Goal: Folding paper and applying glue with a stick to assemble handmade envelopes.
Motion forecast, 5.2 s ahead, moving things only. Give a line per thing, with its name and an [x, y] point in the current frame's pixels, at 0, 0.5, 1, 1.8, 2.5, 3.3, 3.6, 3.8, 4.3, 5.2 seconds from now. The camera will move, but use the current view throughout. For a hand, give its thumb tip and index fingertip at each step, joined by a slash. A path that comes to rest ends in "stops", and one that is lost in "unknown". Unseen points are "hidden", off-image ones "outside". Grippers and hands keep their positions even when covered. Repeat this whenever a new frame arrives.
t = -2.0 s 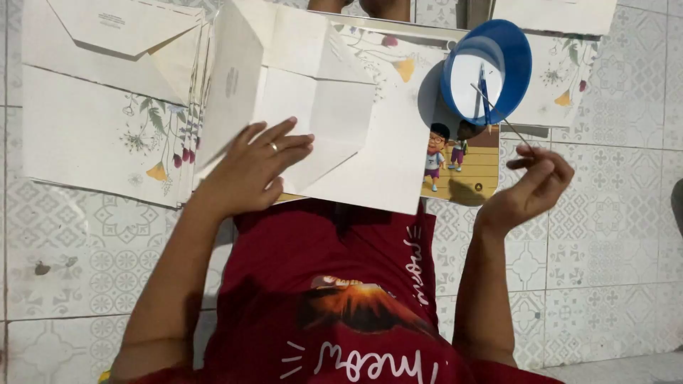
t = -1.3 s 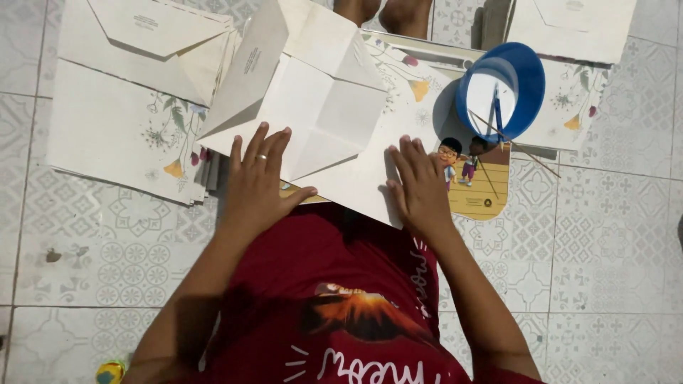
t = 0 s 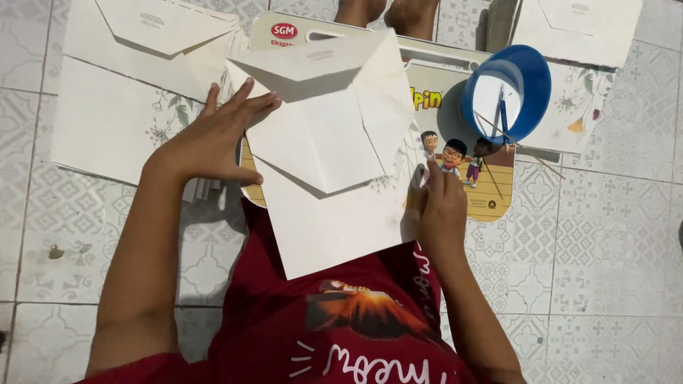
white floral paper envelope: [329, 155] [351, 160] [353, 153] [345, 158] [339, 150] stops
left hand: [251, 188]/[273, 103] [279, 194]/[306, 90] [290, 136]/[293, 45] [333, 140]/[367, 133] [382, 144]/[374, 110] [376, 139]/[376, 105] [375, 139]/[374, 106] [377, 140]/[375, 106] [357, 156]/[345, 118] [323, 175]/[295, 141]
right hand: [424, 191]/[429, 162] [413, 178]/[416, 132] [418, 142]/[430, 103] [380, 99]/[408, 96] [380, 98]/[401, 87] [392, 149]/[393, 117] [393, 146]/[390, 115] [411, 174]/[411, 148] [383, 129]/[381, 103] [301, 129]/[281, 115]

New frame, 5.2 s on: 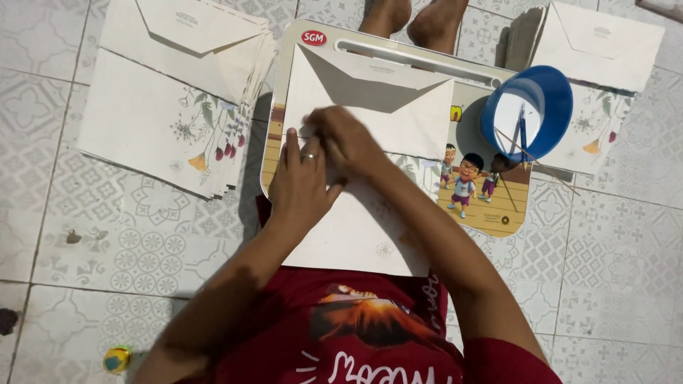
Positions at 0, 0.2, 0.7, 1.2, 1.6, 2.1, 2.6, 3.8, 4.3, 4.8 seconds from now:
white floral paper envelope: [363, 158] [360, 157] [362, 157] [361, 157] [361, 155] [358, 155] [358, 155] [359, 159] [357, 157] [342, 139]
left hand: [343, 181]/[318, 146] [346, 176]/[320, 138] [347, 175]/[324, 135] [358, 136]/[334, 104] [352, 129]/[336, 101] [348, 131]/[343, 96] [346, 131]/[345, 100] [357, 138]/[351, 103] [290, 157]/[264, 117] [254, 139]/[253, 76]
right hand: [328, 135]/[309, 120] [342, 124]/[319, 110] [347, 119]/[333, 103] [376, 124]/[379, 96] [414, 143]/[417, 118] [392, 98]/[406, 92] [419, 138]/[436, 143] [417, 170]/[415, 141] [422, 152]/[422, 127] [397, 168]/[407, 148]

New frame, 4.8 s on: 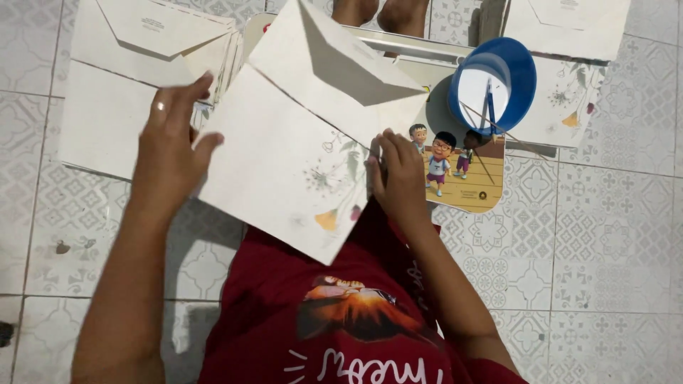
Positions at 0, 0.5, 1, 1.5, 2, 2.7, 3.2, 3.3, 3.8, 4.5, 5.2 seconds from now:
white floral paper envelope: [312, 133] [286, 128] [284, 132] [284, 133] [285, 126] [290, 119] [281, 121] [282, 118] stops
thin wooden glue stick: [504, 131] [504, 131] [504, 131] [504, 131] [504, 131] [504, 131] [504, 131] [504, 131] [504, 131] [518, 126] [528, 126]
left hand: [218, 139]/[208, 76] [359, 148]/[356, 116] [355, 146]/[358, 116] [355, 148]/[359, 117] [317, 107]/[307, 76] [358, 130]/[361, 85] [398, 181]/[405, 133] [396, 182]/[405, 135] [394, 182]/[403, 137] [393, 179]/[405, 139] [383, 166]/[398, 138]
right hand: [370, 158]/[377, 137] [362, 135]/[365, 126] [360, 164]/[372, 167] [359, 184]/[369, 186] [408, 161]/[414, 152] [412, 162]/[422, 153] [496, 211]/[492, 207] [490, 215]/[511, 203] [482, 180]/[542, 166] [580, 156]/[557, 144] [591, 170]/[571, 161]

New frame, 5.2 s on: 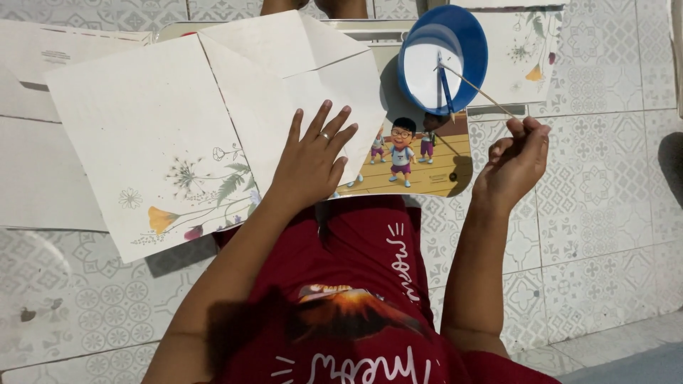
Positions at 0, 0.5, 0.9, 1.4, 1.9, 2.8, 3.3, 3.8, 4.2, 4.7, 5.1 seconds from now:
thin wooden glue stick: [482, 93] [481, 90] [486, 80] [478, 89] [435, 130] [414, 141] [403, 160] [401, 163] [373, 175] [356, 183] [369, 200]
right hand: [551, 129]/[531, 122] [554, 123]/[533, 118] [560, 121]/[537, 110] [547, 121]/[528, 117] [520, 144]/[500, 141] [477, 159]/[458, 159] [458, 183]/[438, 179] [449, 191]/[431, 186] [381, 224]/[383, 212] [343, 223]/[348, 223] [386, 249]/[388, 239]

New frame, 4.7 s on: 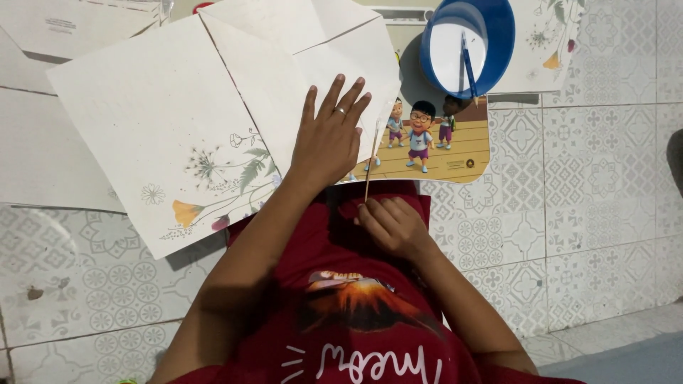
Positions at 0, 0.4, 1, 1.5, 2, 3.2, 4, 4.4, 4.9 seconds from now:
white floral paper envelope: [231, 111] [230, 111] [232, 93] [232, 83] [231, 79] stops
thin wooden glue stick: [371, 165] [384, 185] [394, 167] [497, 127] [504, 92] [438, 128] [444, 145] [479, 104] [493, 92]
left hand: [357, 131]/[368, 98] [356, 131]/[367, 100] [332, 160]/[353, 137] [320, 166]/[345, 147] [327, 148]/[358, 124] [318, 152]/[358, 130] [327, 147]/[356, 131] [340, 148]/[357, 126] [339, 146]/[355, 125]
right hand: [357, 207]/[361, 207] [399, 235]/[401, 225] [458, 148]/[440, 158] [567, 154]/[547, 152] [578, 123]/[558, 117] [507, 136]/[490, 139] [536, 155]/[513, 154] [546, 114]/[525, 114] [562, 126]/[551, 117]

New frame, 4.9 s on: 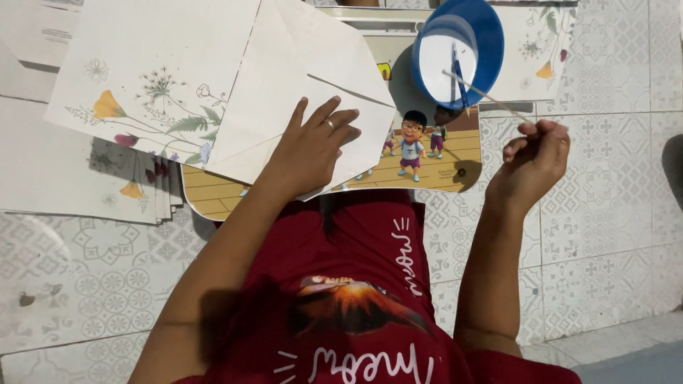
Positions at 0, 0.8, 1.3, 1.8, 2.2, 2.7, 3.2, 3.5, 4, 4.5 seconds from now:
white floral paper envelope: [226, 83] [224, 82] [221, 83] [224, 84] [244, 67] [246, 70] [262, 71] [261, 71] [261, 67] [272, 66]
thin wooden glue stick: [488, 97] [417, 170] [409, 181] [458, 130] [477, 110] [488, 90] [422, 136] [424, 130] [426, 150] [477, 103]
left hand: [337, 151]/[353, 130] [336, 150]/[351, 134] [344, 147]/[350, 131] [343, 152]/[350, 114] [323, 170]/[346, 141] [325, 155]/[350, 121] [314, 161]/[344, 132] [313, 162]/[343, 133] [312, 161]/[344, 133] [303, 164]/[343, 138]
right hand: [556, 131]/[545, 122] [488, 153]/[469, 158] [483, 163]/[465, 169] [539, 159]/[517, 156] [537, 124]/[515, 124] [555, 130]/[538, 124] [491, 139]/[476, 143] [493, 139]/[476, 141] [505, 153]/[484, 156] [542, 120]/[522, 122]

